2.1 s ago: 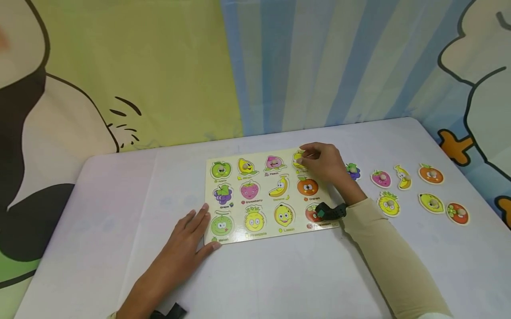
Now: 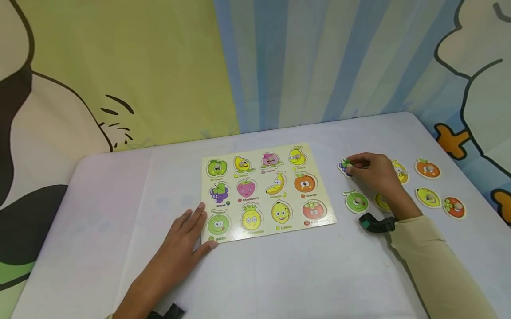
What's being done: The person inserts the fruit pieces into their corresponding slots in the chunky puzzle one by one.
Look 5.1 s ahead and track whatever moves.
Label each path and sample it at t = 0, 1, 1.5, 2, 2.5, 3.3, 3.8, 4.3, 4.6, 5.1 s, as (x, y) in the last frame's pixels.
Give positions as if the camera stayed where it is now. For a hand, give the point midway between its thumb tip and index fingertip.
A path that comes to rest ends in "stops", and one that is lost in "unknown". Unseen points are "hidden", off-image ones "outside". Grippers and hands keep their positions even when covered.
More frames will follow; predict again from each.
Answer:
purple grape puzzle piece: (346, 167) (345, 168) (341, 166) (317, 159) (299, 160) (246, 176) (228, 185) (217, 192) stops
right hand: (348, 165) (347, 166) (341, 164) (318, 156) (299, 158) (245, 174) (227, 182) (216, 188) (214, 190) (213, 191)

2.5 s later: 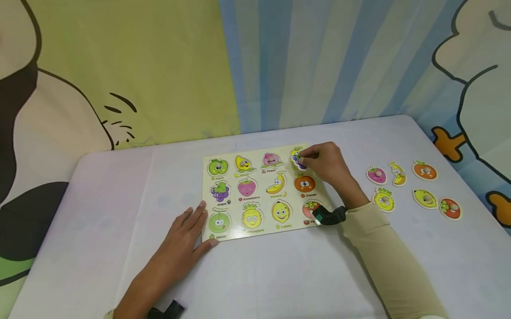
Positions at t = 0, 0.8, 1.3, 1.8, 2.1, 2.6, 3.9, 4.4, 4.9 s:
purple grape puzzle piece: (299, 160) (248, 175) (230, 184) (218, 191) stops
right hand: (299, 159) (246, 174) (228, 181) (217, 187) (215, 189) (214, 190) (224, 183) (249, 177) (289, 164)

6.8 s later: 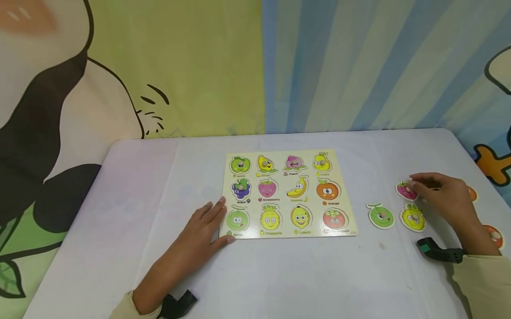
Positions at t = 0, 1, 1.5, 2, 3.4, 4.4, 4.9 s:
pink strawberry puzzle piece: (406, 191) (406, 189) (405, 190) (405, 190) (375, 180) (323, 177) (301, 181)
right hand: (412, 181) (405, 185) (406, 188) (407, 189) (377, 176) (322, 175) (300, 179)

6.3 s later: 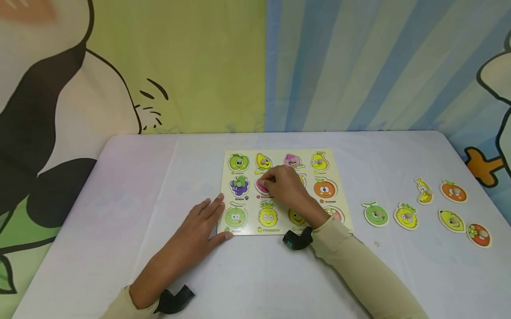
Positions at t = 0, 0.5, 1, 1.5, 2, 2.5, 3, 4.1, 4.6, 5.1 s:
right hand: (259, 182) (259, 183) (259, 183) (258, 183) (259, 183) (258, 184) (258, 184) (272, 181) (287, 174) (310, 177)

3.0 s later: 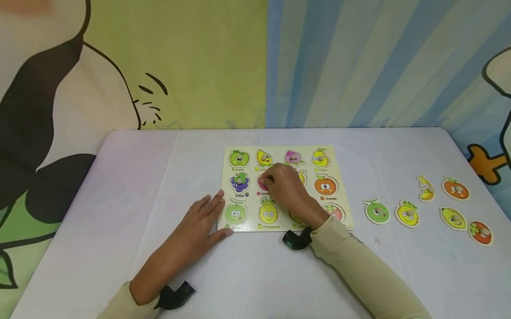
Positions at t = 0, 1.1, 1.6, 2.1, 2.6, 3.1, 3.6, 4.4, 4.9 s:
right hand: (259, 181) (272, 178) (288, 171) (311, 174) (343, 171) (391, 170) (435, 175) (431, 185) (428, 188)

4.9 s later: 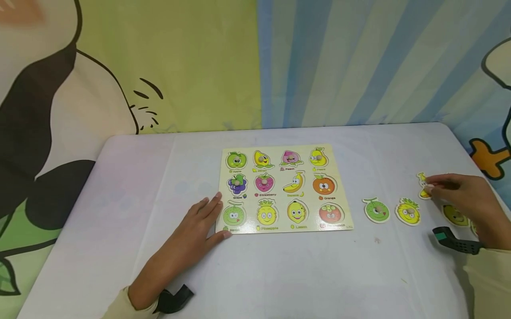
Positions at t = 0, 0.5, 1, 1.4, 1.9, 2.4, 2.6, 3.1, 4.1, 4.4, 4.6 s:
yellow banana puzzle piece: (425, 186) (423, 186) (413, 183) (401, 180) (374, 179) (350, 179) (345, 177) (321, 176) (290, 186) stops
right hand: (429, 185) (426, 186) (416, 184) (402, 181) (376, 182) (351, 180) (346, 178) (324, 174) (293, 184) stops

